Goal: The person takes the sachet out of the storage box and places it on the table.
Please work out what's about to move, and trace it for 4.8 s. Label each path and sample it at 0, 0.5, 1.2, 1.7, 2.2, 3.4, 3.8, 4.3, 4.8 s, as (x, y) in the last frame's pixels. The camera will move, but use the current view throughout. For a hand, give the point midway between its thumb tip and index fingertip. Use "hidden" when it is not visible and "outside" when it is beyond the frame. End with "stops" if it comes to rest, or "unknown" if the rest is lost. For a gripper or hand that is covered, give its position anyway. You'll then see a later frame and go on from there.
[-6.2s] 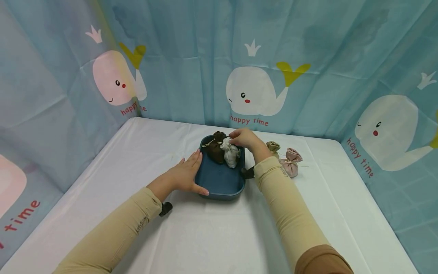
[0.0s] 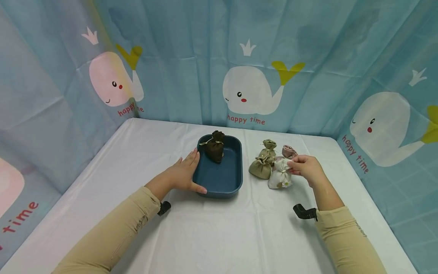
right hand: (286, 164) (288, 160) (288, 152) (273, 142) (254, 134) (222, 132) (219, 135) (216, 137) (216, 138)

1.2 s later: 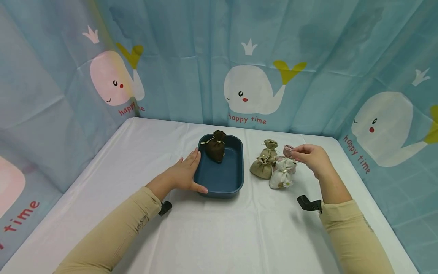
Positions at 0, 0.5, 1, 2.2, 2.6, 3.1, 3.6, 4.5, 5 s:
dark brown sachet: (216, 148) (216, 148) (216, 148) (216, 148) (216, 148) (214, 148) (214, 148) (221, 144) (228, 140)
right hand: (289, 152) (274, 142) (256, 134) (223, 131) (220, 135) (217, 137) (217, 137) (222, 130) (232, 124)

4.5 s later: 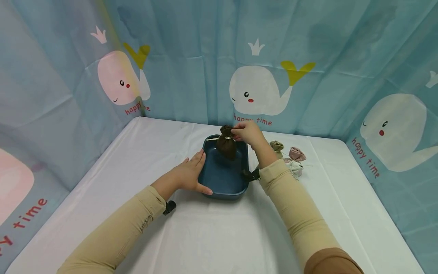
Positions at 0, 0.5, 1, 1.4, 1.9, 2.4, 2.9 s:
dark brown sachet: (227, 145) (234, 141) (249, 147) (267, 156) (275, 172) (274, 182) (270, 191)
right hand: (227, 131) (238, 125) (255, 130) (274, 141) (284, 158) (281, 169) (277, 178)

